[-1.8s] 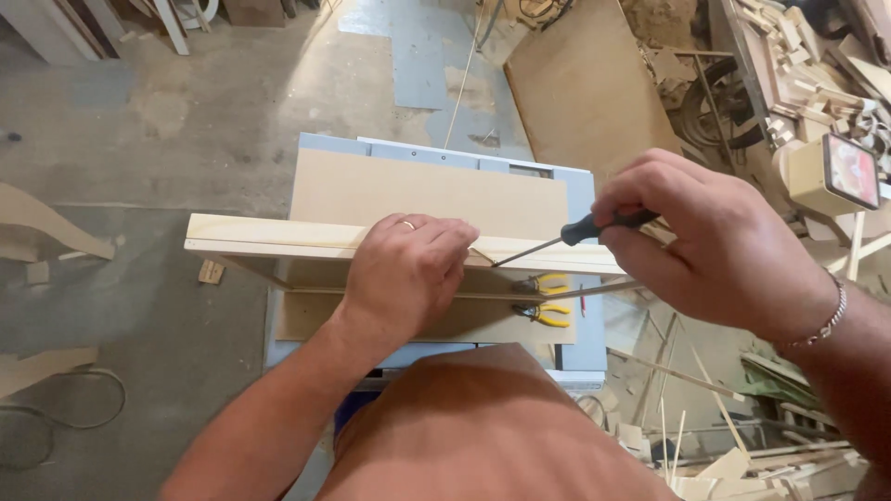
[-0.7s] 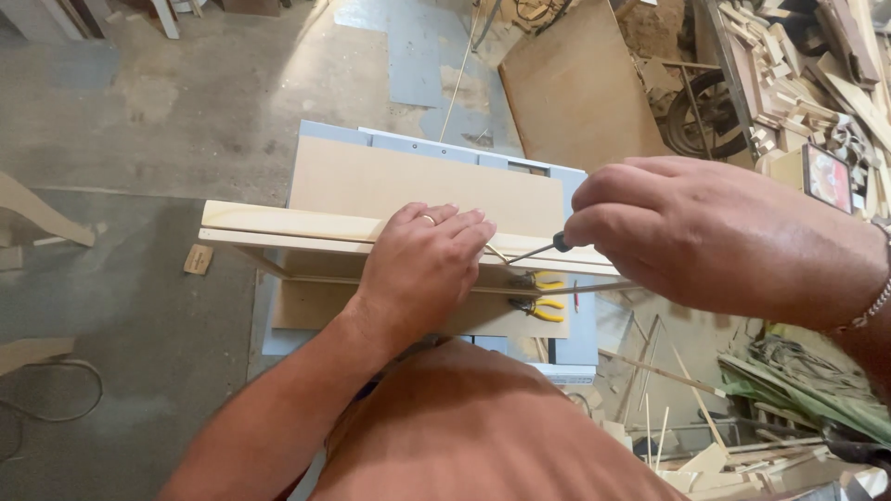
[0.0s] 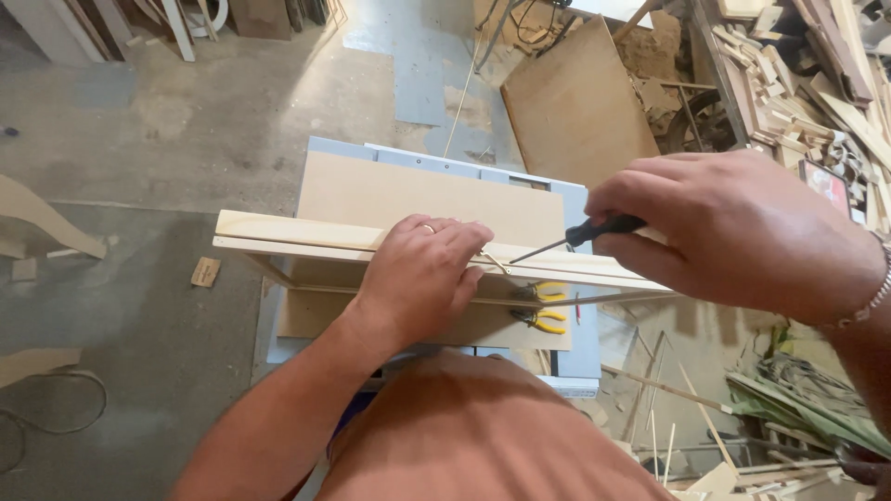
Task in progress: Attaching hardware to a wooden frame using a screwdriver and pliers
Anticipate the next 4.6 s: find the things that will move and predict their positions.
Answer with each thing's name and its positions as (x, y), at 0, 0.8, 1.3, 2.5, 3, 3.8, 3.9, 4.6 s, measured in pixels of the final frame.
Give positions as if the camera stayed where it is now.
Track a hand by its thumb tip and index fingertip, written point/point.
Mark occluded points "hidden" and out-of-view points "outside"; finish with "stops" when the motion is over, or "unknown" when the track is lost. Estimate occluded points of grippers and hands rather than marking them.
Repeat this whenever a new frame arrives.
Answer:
wooden frame with brass hardware: (439, 267) (482, 253) (496, 255) (487, 259) (496, 295) (507, 293) (509, 292) (514, 288)
black and red screwdriver: (585, 232) (489, 336) (484, 330) (510, 325) stops
left hand: (475, 271)/(487, 243) (480, 258)/(479, 239) (492, 262)/(483, 243) (465, 242)/(466, 231) (476, 326)/(487, 294) (501, 326)/(485, 310) (492, 325)/(489, 305) (508, 331)/(499, 311)
right hand: (597, 244)/(600, 219) (499, 342)/(500, 328) (497, 337)/(501, 322) (568, 261)/(578, 237) (565, 329)/(585, 292) (569, 333)/(590, 302) (569, 334)/(589, 302) (568, 326)/(591, 296)

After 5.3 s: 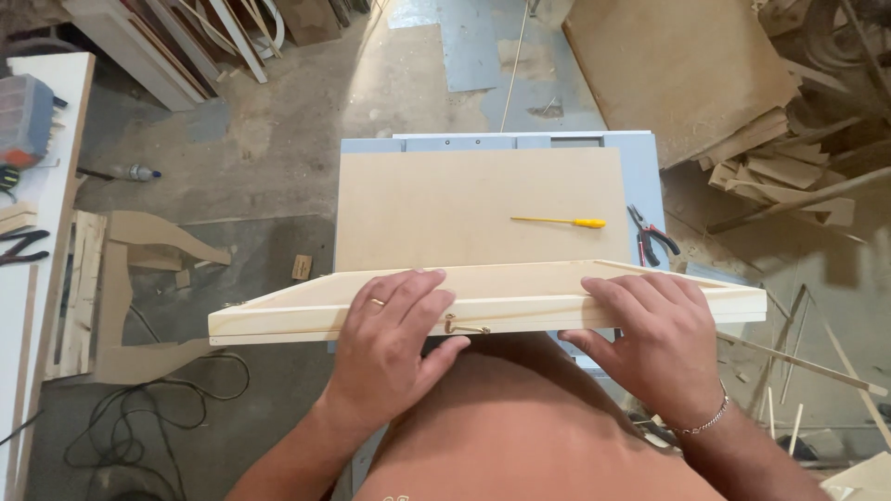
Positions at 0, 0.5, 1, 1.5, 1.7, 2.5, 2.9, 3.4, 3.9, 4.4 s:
wooden frame with brass hardware: (487, 298) (476, 299) (470, 298) (466, 294) (469, 292) (460, 287) (457, 277) (382, 252) (434, 153) (428, 199)
left hand: (465, 333)/(447, 299) (434, 318)/(424, 301) (437, 310)/(421, 307) (437, 305)/(438, 303) (435, 297)/(442, 301) (233, 292)/(215, 269) (237, 312)/(271, 264) (44, 286)/(113, 180) (438, 239)/(450, 36) (493, 319)/(481, 163)
right hand: (558, 331)/(590, 289) (554, 325)/(579, 279) (553, 325)/(578, 279) (546, 320)/(573, 272) (546, 316)/(571, 268) (552, 312)/(558, 221) (566, 270)/(572, 240) (568, 300)/(604, 265) (493, 332)/(505, 312) (462, 338)/(467, 312)

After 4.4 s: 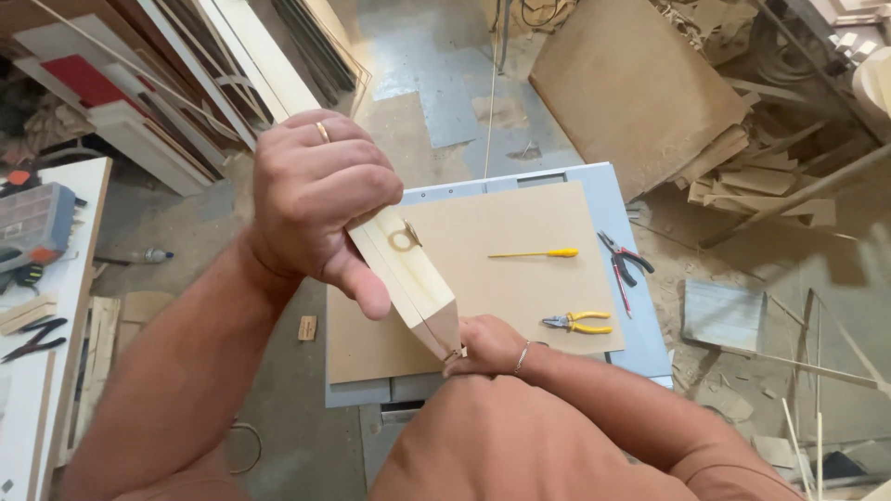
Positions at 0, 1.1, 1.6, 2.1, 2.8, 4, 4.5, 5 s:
wooden frame with brass hardware: (383, 244) (343, 296) (290, 343) (272, 385) (296, 372) (308, 379) (309, 331) (309, 349)
left hand: (376, 322)/(379, 206) (376, 414)/(333, 283) (368, 417)/(306, 330) (251, 400)/(278, 339) (358, 416)/(289, 349) (341, 451)/(253, 356) outside (354, 485)/(255, 399)
right hand: (447, 372)/(449, 347) (444, 374)/(453, 352) (514, 333)/(520, 340) (515, 337)/(517, 342) (315, 336)/(358, 331) (317, 263)/(366, 278) (298, 275)/(356, 287) (314, 277)/(365, 298)

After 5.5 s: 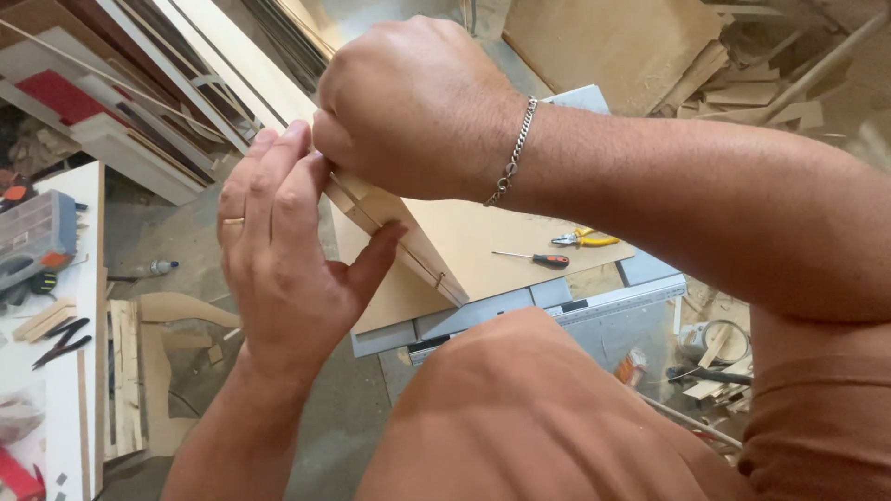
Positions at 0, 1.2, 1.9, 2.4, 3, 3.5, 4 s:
wooden frame with brass hardware: (341, 188) (340, 197) (334, 184) (330, 184) (334, 185) (327, 193) (334, 170)
left hand: (403, 220)/(323, 155) (398, 242)/(321, 181) (405, 247)/(328, 187) (406, 246)/(331, 183) (410, 238)/(336, 186) (402, 240)/(332, 190) (421, 226)/(353, 170)
right hand: (328, 114)/(384, 138) (316, 151)/(382, 163) (459, 302)/(446, 292) (460, 302)/(444, 296) (455, 298)/(443, 295) (451, 298)/(442, 293) (446, 293)/(452, 270)

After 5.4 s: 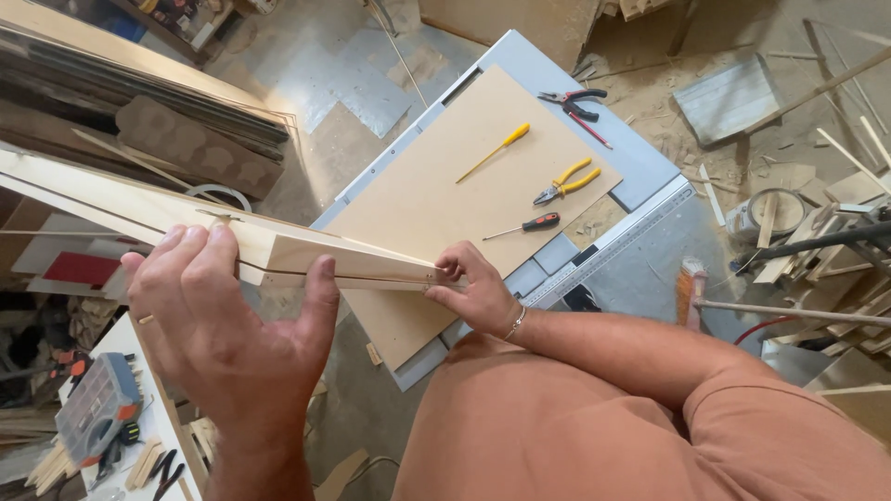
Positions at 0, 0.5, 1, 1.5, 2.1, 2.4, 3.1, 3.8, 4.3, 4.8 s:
wooden frame with brass hardware: (258, 244) (262, 244) (273, 242) (276, 245) (187, 260) (138, 252) (199, 226) (203, 191) (206, 203) (208, 214)
black and red screwdriver: (525, 227) (525, 227) (525, 227) (525, 227) (525, 227) (525, 227) (525, 227) (525, 227) (521, 214) (532, 170)
left hand: (321, 251)/(225, 229) (325, 251)/(229, 229) (317, 252)/(237, 229) (327, 267)/(236, 229) (314, 257)/(216, 228) (293, 248)/(223, 237) (291, 245)/(225, 249) (303, 285)/(238, 301) unknown
right hand: (429, 291)/(438, 272) (434, 279)/(426, 266) (470, 270)/(470, 271) (483, 261)/(477, 258) (414, 287)/(397, 255) (407, 291)/(382, 248) (382, 269)/(376, 272) (451, 258)/(454, 257) (541, 221)/(534, 198) (544, 176)/(545, 168)

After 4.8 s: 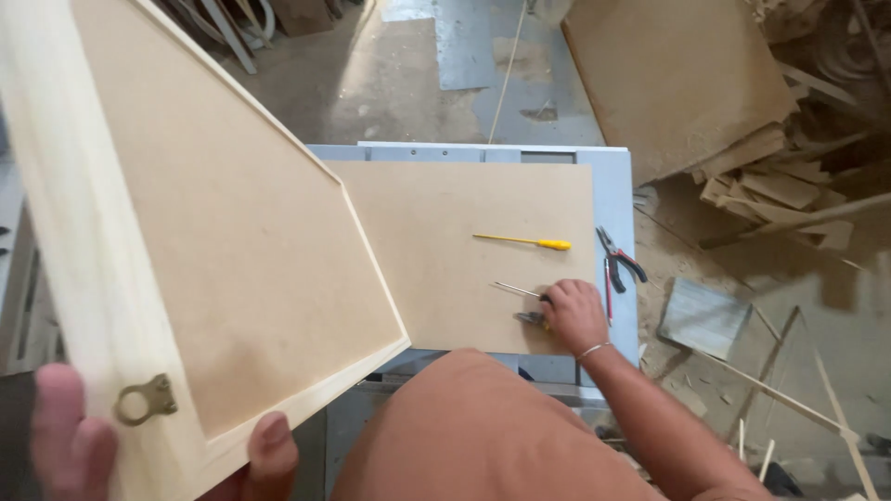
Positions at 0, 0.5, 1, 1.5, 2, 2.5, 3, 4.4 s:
wooden frame with brass hardware: (201, 274) (196, 272) (300, 299) (375, 302) (381, 293) (369, 346) (326, 365) (349, 284)
right hand: (542, 306)/(548, 301) (505, 283)/(510, 274) (454, 119)/(443, 80) (577, 17)/(499, 9) (575, 62)/(529, 14) (514, 78)/(503, 84) (532, 103)/(508, 51) (543, 91)/(512, 39)

